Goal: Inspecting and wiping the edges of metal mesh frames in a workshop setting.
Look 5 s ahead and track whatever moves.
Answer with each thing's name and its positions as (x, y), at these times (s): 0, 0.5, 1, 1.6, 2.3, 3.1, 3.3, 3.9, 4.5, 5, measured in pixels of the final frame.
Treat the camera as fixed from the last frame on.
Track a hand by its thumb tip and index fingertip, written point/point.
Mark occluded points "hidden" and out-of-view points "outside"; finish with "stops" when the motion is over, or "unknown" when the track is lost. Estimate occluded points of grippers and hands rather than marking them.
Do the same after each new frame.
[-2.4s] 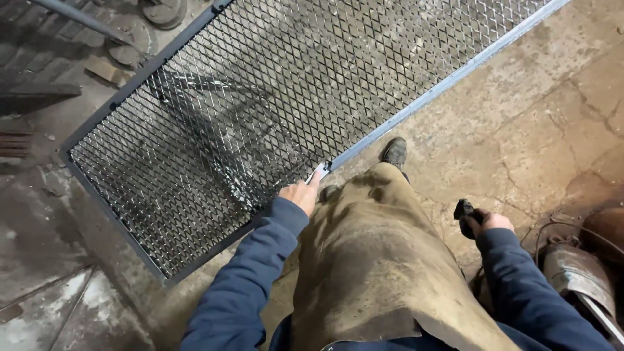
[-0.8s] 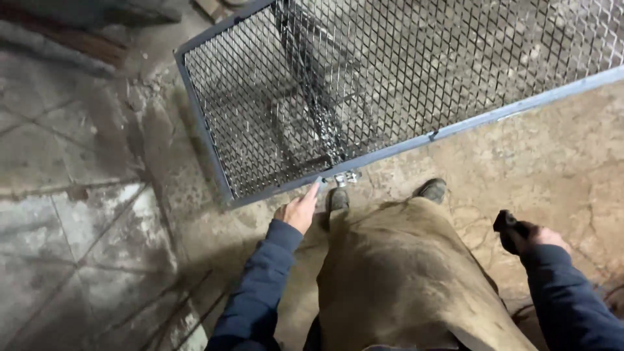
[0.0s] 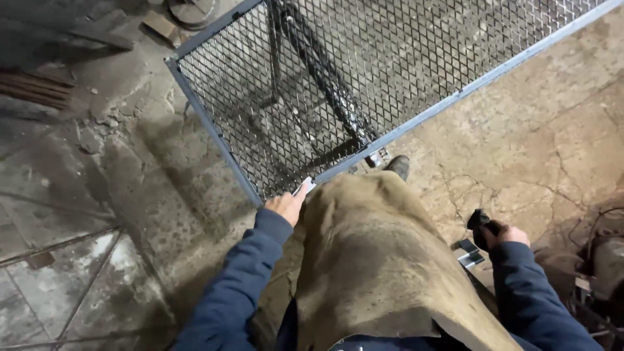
flat metal scraper: (304, 187) (307, 185) (344, 160) (371, 149) (269, 207) (239, 169) (234, 161) (226, 150) stops
dark rag: (482, 227) (473, 221) (483, 229) (486, 223) (457, 184) (451, 188) (448, 189) (452, 188) (386, 122) (368, 124)
left hand: (293, 201)/(308, 179) (298, 196)/(308, 179) (333, 171)/(347, 151) (357, 164)/(372, 146) (278, 226)/(268, 212) (244, 178)/(238, 166) (239, 168)/(234, 158) (232, 155)/(227, 147) (230, 159)/(222, 148) (231, 158)/(230, 153)
right hand: (481, 230)/(489, 223) (472, 223)/(481, 215) (481, 231)/(490, 225) (486, 224)/(495, 221) (450, 183)/(461, 185) (443, 185)/(453, 190) (438, 185)/(453, 187) (448, 189)/(456, 186) (387, 130)/(389, 116) (376, 128)/(374, 125)

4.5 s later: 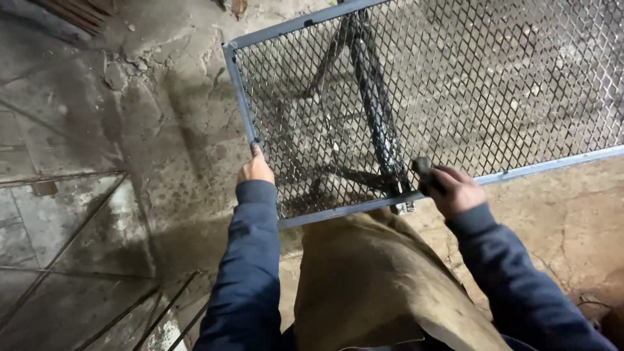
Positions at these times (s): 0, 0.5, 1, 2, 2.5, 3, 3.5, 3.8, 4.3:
flat metal scraper: (254, 148) (257, 150) (257, 146) (249, 125) (236, 73) (231, 59) (229, 55) (230, 57) (219, 62)
dark rag: (426, 175) (404, 165) (405, 164) (404, 166) (405, 166) (407, 167) stops
left hand: (259, 157)/(253, 143) (261, 156)/(260, 149) (259, 153)/(254, 138) (255, 141)/(250, 120) (240, 79)/(236, 72) (236, 73)/(231, 58) (231, 61)/(229, 55) (232, 68)/(227, 54) (224, 72)/(206, 57)
right hand: (425, 184)/(431, 171) (411, 173)/(410, 168) (412, 171)/(411, 168) (411, 172)/(408, 167) (412, 174)/(410, 169) (413, 177)/(409, 168) (413, 177)/(411, 170) (415, 176)/(411, 167) (418, 177)/(414, 168)

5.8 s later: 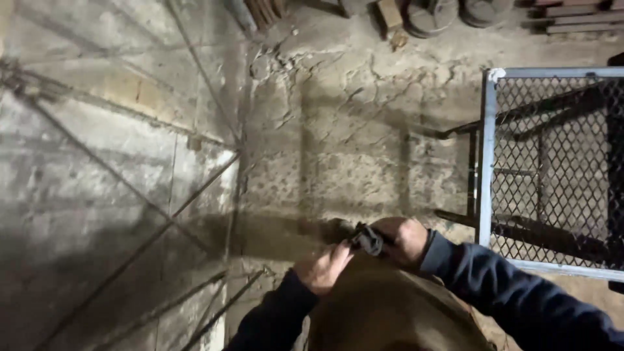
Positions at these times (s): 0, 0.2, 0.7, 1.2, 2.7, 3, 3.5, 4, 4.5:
flat metal scraper: (349, 244) (339, 203) (357, 103) (434, 47) (536, 75) (562, 84) (588, 40) outside outside
dark rag: (368, 240) (361, 194) (385, 86) (438, 75) (458, 138) (450, 141) (512, 78) (543, 36) outside
left hand: (348, 256)/(347, 244) (337, 213)/(337, 199) (352, 111)/(351, 99) (422, 45)/(440, 39) (517, 77)/(545, 75) (549, 83)/(565, 85) (572, 39)/(601, 36) (617, 14)/outside outside
right hand: (378, 242)/(370, 224) (365, 201)/(359, 192) (385, 99)/(389, 86) (450, 87)/(457, 77) (450, 142)/(464, 145) (442, 147)/(455, 151) (500, 85)/(521, 91) (529, 40)/(548, 46) outside

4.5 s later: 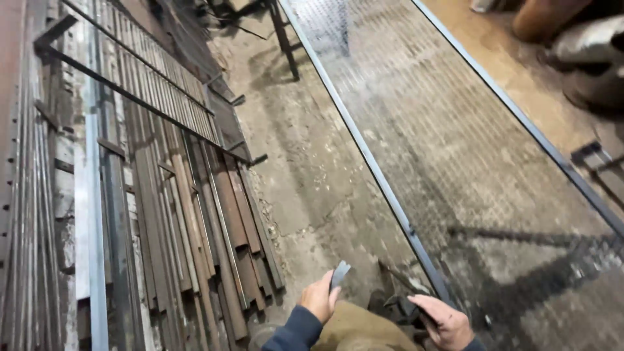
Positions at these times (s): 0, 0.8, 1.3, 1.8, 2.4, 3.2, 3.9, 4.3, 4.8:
flat metal scraper: (339, 275) (234, 116) (239, 31) (252, 1) outside outside outside outside outside
dark rag: (406, 311) (262, 133) (253, 34) (265, 8) outside (255, 4) (254, 12) (253, 14) (251, 19)
left hand: (338, 288)/(333, 270) (246, 122)/(246, 122) (245, 35)/(246, 31) (257, 2)/(260, 3) outside outside outside outside outside
right hand: (424, 313)/(416, 297) (275, 130)/(274, 127) (263, 27)/(263, 26) (278, 9)/(280, 3) outside (249, 8)/outside (245, 17)/(261, 9) (244, 17)/(259, 10) (242, 22)/(257, 17)

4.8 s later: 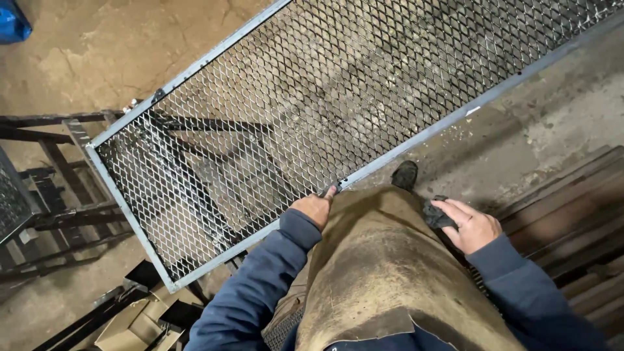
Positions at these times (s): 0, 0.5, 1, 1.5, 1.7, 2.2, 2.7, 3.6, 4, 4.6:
flat metal scraper: (332, 189) (334, 187) (340, 184) (377, 161) (397, 150) (438, 119) (483, 90) (494, 75) (543, 38) outside
dark rag: (438, 213) (437, 209) (441, 208) (478, 200) (496, 195) (531, 188) (539, 178) (602, 132) outside outside
left hand: (326, 197)/(331, 182) (334, 194)/(323, 198) (336, 192)/(342, 175) (365, 175)/(381, 156) (384, 165)/(399, 145) (427, 131)/(438, 115) (477, 98)/(480, 84) (481, 86)/(495, 70) (533, 46)/(548, 30) outside
right hand: (443, 229)/(435, 201) (444, 227)/(434, 199) (445, 223)/(436, 198) (480, 214)/(475, 188) (499, 210)/(495, 182) (534, 198)/(539, 168) (537, 196)/(544, 163) (598, 148)/(602, 117) outside outside

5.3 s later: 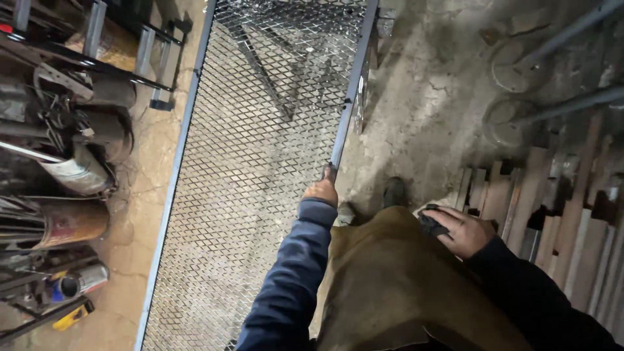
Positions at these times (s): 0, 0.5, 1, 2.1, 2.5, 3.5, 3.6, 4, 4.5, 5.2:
flat metal scraper: (330, 173) (331, 168) (338, 139) (343, 114) (344, 114) (345, 116) (346, 113) (348, 107) (343, 127) (342, 128)
dark rag: (432, 221) (433, 202) (454, 192) (465, 186) (463, 188) (464, 193) (463, 194) (464, 192) (465, 186) (468, 176)
left hand: (329, 177)/(325, 182) (329, 176)/(329, 161) (337, 147)/(336, 136) (344, 113)/(337, 130) (343, 122)/(343, 110) (346, 125)/(343, 130) (346, 121)/(343, 116) (349, 108)/(344, 118) (340, 143)/(342, 121) (340, 139)/(342, 118)
right hand: (437, 234)/(427, 210) (439, 215)/(427, 191) (459, 206)/(446, 180) (472, 203)/(456, 176) (465, 203)/(454, 176) (470, 209)/(458, 184) (471, 211)/(457, 185) (467, 211)/(458, 181) (472, 203)/(460, 178) (468, 189)/(462, 165)

